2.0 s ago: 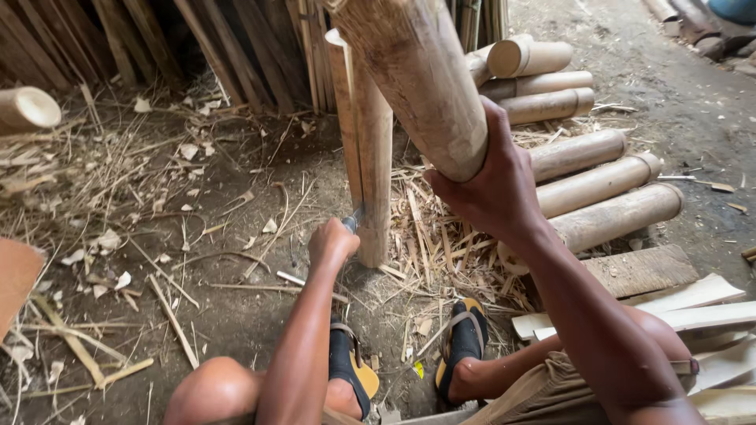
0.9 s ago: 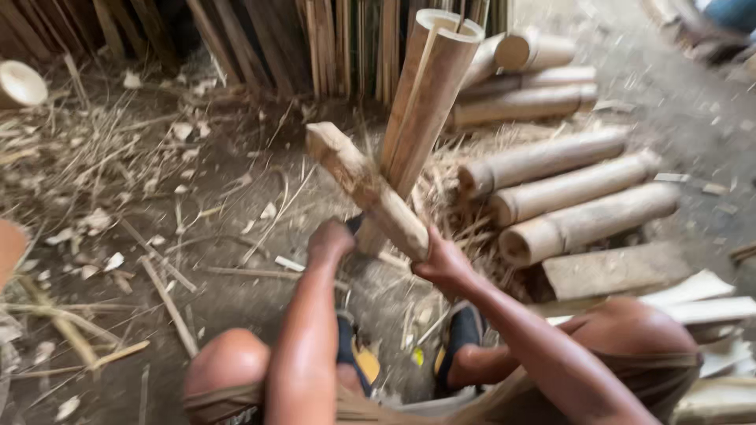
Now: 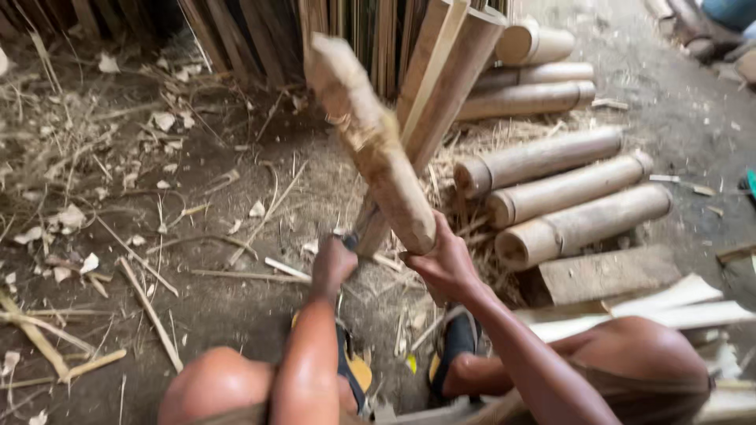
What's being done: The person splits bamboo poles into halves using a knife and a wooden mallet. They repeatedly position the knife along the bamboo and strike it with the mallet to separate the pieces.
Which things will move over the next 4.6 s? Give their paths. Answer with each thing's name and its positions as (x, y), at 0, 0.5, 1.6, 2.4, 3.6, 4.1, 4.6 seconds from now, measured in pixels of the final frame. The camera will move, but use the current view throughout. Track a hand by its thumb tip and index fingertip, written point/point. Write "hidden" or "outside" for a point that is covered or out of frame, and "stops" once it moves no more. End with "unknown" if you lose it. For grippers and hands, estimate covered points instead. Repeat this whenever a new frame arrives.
wooden mallet: (373, 144) (359, 237) (430, 284) stops
long knife with black handle: (353, 238) (340, 262) (377, 207) (344, 186) (311, 183) (337, 165) (390, 207)
bamboo half: hidden (456, 149) (400, 183) (441, 140) (393, 180) (389, 165) (400, 161)
bamboo half: hidden (400, 127) (326, 175) stops
left hand: (348, 251)/(343, 250) (341, 279)/(331, 278) (380, 253)/(378, 260) (369, 237)/(363, 238) (350, 233)/(338, 232) (371, 252)/(353, 241) (413, 300)/(391, 277)
right hand: (407, 256)/(426, 213) (400, 303)/(408, 274) (413, 198)/(419, 199) (395, 185)/(427, 161) (393, 136)/(406, 118) (404, 147)/(391, 95) (425, 121)/(429, 57)

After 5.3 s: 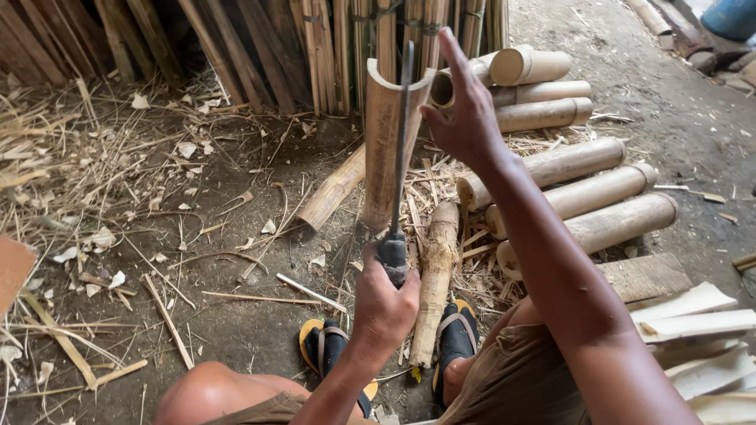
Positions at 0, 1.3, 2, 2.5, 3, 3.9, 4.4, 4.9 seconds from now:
wooden mallet: (436, 281) (436, 281) (436, 281) (437, 248) (404, 36) (364, 85) (387, 154) (491, 66)
long knife with black handle: (399, 183) (397, 171) (385, 175) (384, 165) (381, 175) (378, 190) (370, 217) (361, 208)
bamboo half: (390, 148) (379, 149) (387, 135) (384, 133) (380, 134) (381, 140) (422, 115) (395, 120)
left hand: (412, 271)/(395, 253) (401, 271)/(374, 243) (408, 258)/(391, 237) (408, 251)/(390, 232) (399, 246)/(376, 218) (388, 238)/(374, 223) (366, 254)/(358, 251) (354, 252)/(346, 256)
right hand: (425, 106)/(444, 36) (405, 104)/(401, 80) (411, 285)/(452, 279) (427, 256)/(434, 266) (453, 158)/(479, 62) (448, 185)/(450, 94) (435, 207)/(440, 175) (424, 164)/(457, 85)

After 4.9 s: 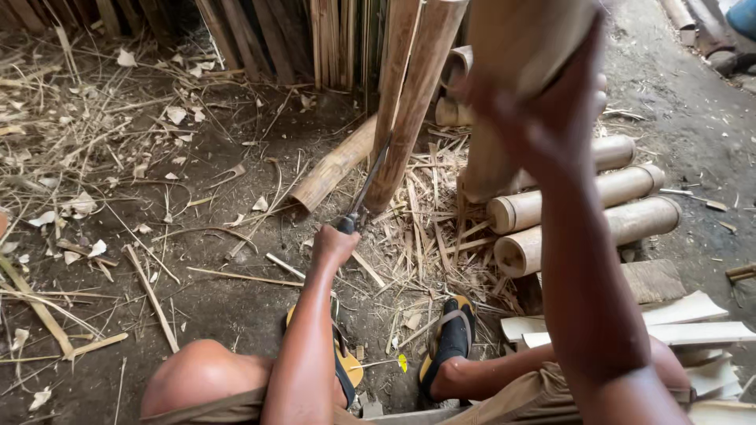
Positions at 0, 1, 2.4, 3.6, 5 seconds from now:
wooden mallet: (526, 53) (363, 161) (405, 266) stops
long knife with black handle: (364, 192) (355, 223) (377, 293) (369, 300) (369, 300)
split bamboo strip: hidden hidden (374, 150) (379, 101) (671, 390)
split bamboo strip: hidden hidden (500, 160) (477, 155) outside
left hand: (355, 238)/(345, 241) (343, 252)/(337, 245) (373, 270)/(368, 276) (419, 168)/(396, 165) (591, 423)/(595, 398)
right hand: (445, 159)/(490, 74) (390, 227)/(412, 187) (421, 255)/(435, 257) (451, 177)/(445, 181) outside

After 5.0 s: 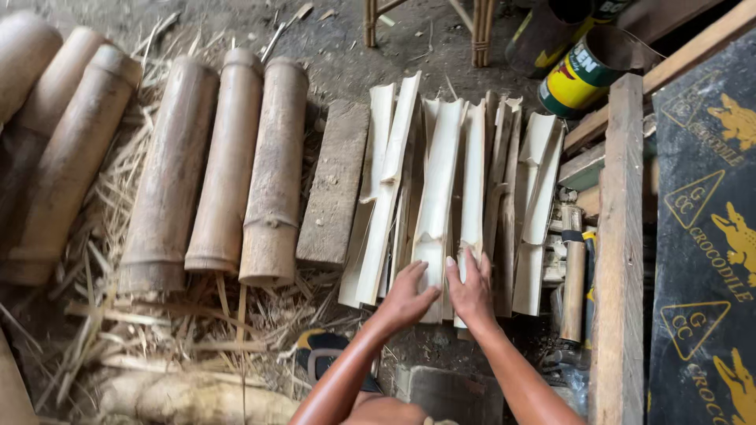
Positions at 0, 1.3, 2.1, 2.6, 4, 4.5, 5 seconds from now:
long knife with black handle: (257, 409) (257, 409) (257, 409) (257, 409) outside outside outside
bamboo half: hidden (39, 412) outside outside outside outside outside
left hand: (440, 286)/(423, 259) outside outside outside outside outside outside
right hand: (449, 261)/(469, 244) outside outside unknown

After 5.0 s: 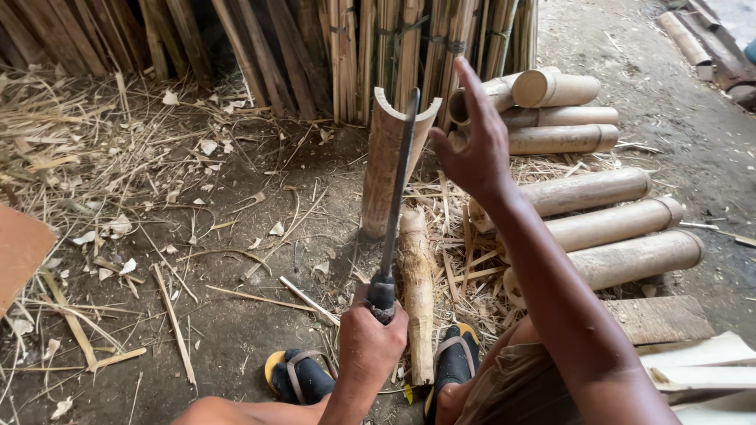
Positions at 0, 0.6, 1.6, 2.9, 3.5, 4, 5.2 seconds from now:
wooden mallet: (417, 295) (417, 295) (417, 295) (407, 70) (385, 93) (448, 86) (400, 100)
long knife with black handle: (396, 210) (399, 200) (407, 199) (390, 205) (384, 206) (375, 197) (352, 243)
bamboo half: (389, 163) (393, 159) (398, 160) (390, 160) (392, 163) (395, 149) (380, 181)
left hand: (399, 304)/(390, 306) (399, 299)/(391, 299) (404, 293)/(395, 290) (402, 272)/(396, 251) (394, 269)/(389, 271) (367, 260)/(359, 265) (354, 272)/(345, 280)
right hand: (432, 130)/(461, 68) (421, 134)/(426, 90) (453, 144)/(472, 121) (481, 203)/(502, 106) (457, 215)/(469, 129) (426, 161)/(470, 90) (391, 191)/(427, 139)

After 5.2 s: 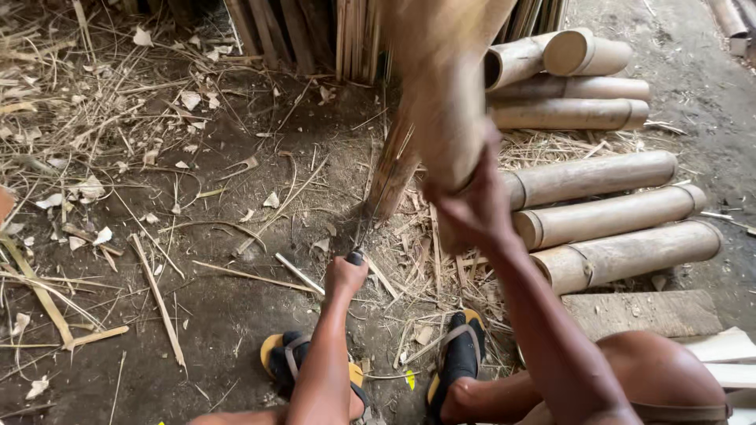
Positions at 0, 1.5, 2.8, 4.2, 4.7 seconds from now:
wooden mallet: (443, 71) (359, 233) (303, 295) stops
long knife with black handle: (364, 230) (297, 273) (254, 355) stops
split bamboo strip: hidden (400, 127) (417, 126) outside outside
split bamboo strip: hidden (468, 173) (471, 157) outside outside
left hand: (365, 261)/(355, 268) (334, 291)/(329, 306) (383, 213)/(380, 216) outside (524, 313)/(529, 316)
right hand: (429, 188)/(476, 125) (372, 298)/(393, 259) (422, 210)/(422, 211) outside (540, 310)/(537, 301)

